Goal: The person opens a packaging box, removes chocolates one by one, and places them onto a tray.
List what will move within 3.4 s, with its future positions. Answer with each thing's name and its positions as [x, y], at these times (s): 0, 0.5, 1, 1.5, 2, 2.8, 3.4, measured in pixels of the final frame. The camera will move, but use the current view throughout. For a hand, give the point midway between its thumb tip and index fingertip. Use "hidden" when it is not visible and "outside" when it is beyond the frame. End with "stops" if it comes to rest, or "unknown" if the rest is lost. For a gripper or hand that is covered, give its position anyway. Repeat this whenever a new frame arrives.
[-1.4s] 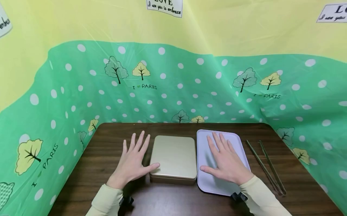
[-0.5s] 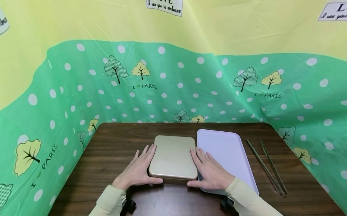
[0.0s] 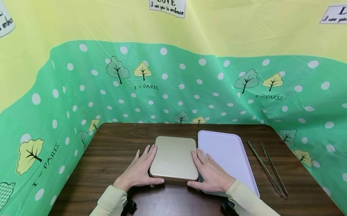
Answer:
gold square tin lid: [175, 157] [174, 157] [174, 156] [174, 153] [174, 154] [175, 150] [159, 145]
right hand: [195, 167] [195, 167] [195, 166] [202, 155] [204, 155] [204, 144] [187, 139]

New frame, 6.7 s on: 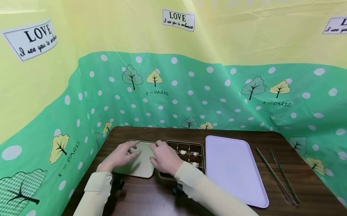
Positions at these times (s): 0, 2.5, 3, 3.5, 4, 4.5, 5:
metal tongs: [279, 176] [274, 167] [273, 157] [236, 139] [198, 140] [185, 141] [181, 141]
left hand: [143, 148] [168, 157] stops
right hand: [155, 153] [297, 184] [294, 171] [253, 147] [213, 142] [200, 139] [194, 140]

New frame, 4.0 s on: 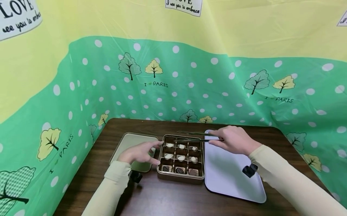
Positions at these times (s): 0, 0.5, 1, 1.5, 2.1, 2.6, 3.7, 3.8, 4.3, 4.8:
metal tongs: [201, 137] [187, 137] [183, 137] [183, 137] [182, 138] [183, 138] [200, 128] [205, 127] [227, 132] [236, 140]
white chocolate piece: [170, 145] [170, 145] [170, 145] [170, 145] [169, 145] [169, 145] [180, 132] [184, 131] [205, 134] [214, 142]
right hand: [215, 138] [201, 135] [195, 136] [193, 137] [192, 138] [193, 138] [213, 127] [217, 126] [242, 133] [249, 141]

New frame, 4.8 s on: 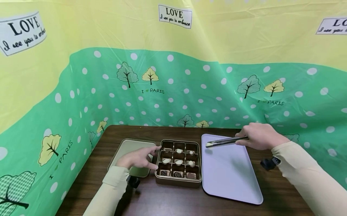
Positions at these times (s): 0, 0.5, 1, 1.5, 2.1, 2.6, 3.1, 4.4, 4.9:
metal tongs: [228, 141] [226, 143] [226, 144] [224, 138] [210, 138] [196, 142] [193, 143] stops
right hand: [241, 142] [238, 145] [238, 145] [238, 139] [224, 138] [211, 142] [206, 141] [202, 143] [203, 140]

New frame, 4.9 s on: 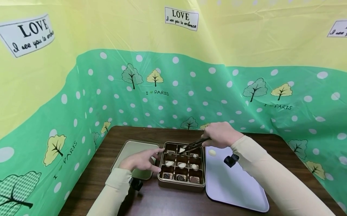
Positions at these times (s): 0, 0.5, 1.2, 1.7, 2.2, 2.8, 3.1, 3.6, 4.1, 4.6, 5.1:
metal tongs: [196, 145] [207, 139] [229, 141] [241, 148] [239, 149] [238, 146] [231, 143] [217, 143] [213, 145] [212, 146] [208, 148]
white chocolate piece: [182, 150] [188, 144] [211, 144] [223, 152] [223, 153] stops
right hand: [208, 144] [219, 141] [244, 142] [255, 150] [253, 153] [252, 147] [244, 144] [231, 143] [226, 146] [223, 147] [220, 148]

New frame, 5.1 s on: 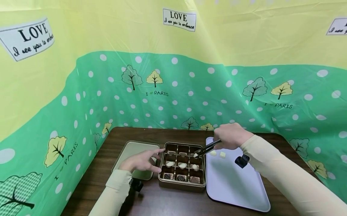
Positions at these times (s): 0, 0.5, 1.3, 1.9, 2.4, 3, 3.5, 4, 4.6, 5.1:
metal tongs: [208, 148] [208, 148] [218, 141] [242, 143] [252, 151] [252, 153] [253, 147] [236, 145] [201, 148] [183, 153]
white chocolate piece: [196, 155] [196, 156] [200, 146] [222, 146] [232, 154] [232, 156] [231, 157] [231, 157] [231, 157] hidden
right hand: [219, 148] [220, 149] [232, 141] [257, 145] [268, 153] [268, 156] [268, 150] [250, 147] [217, 147] [198, 150]

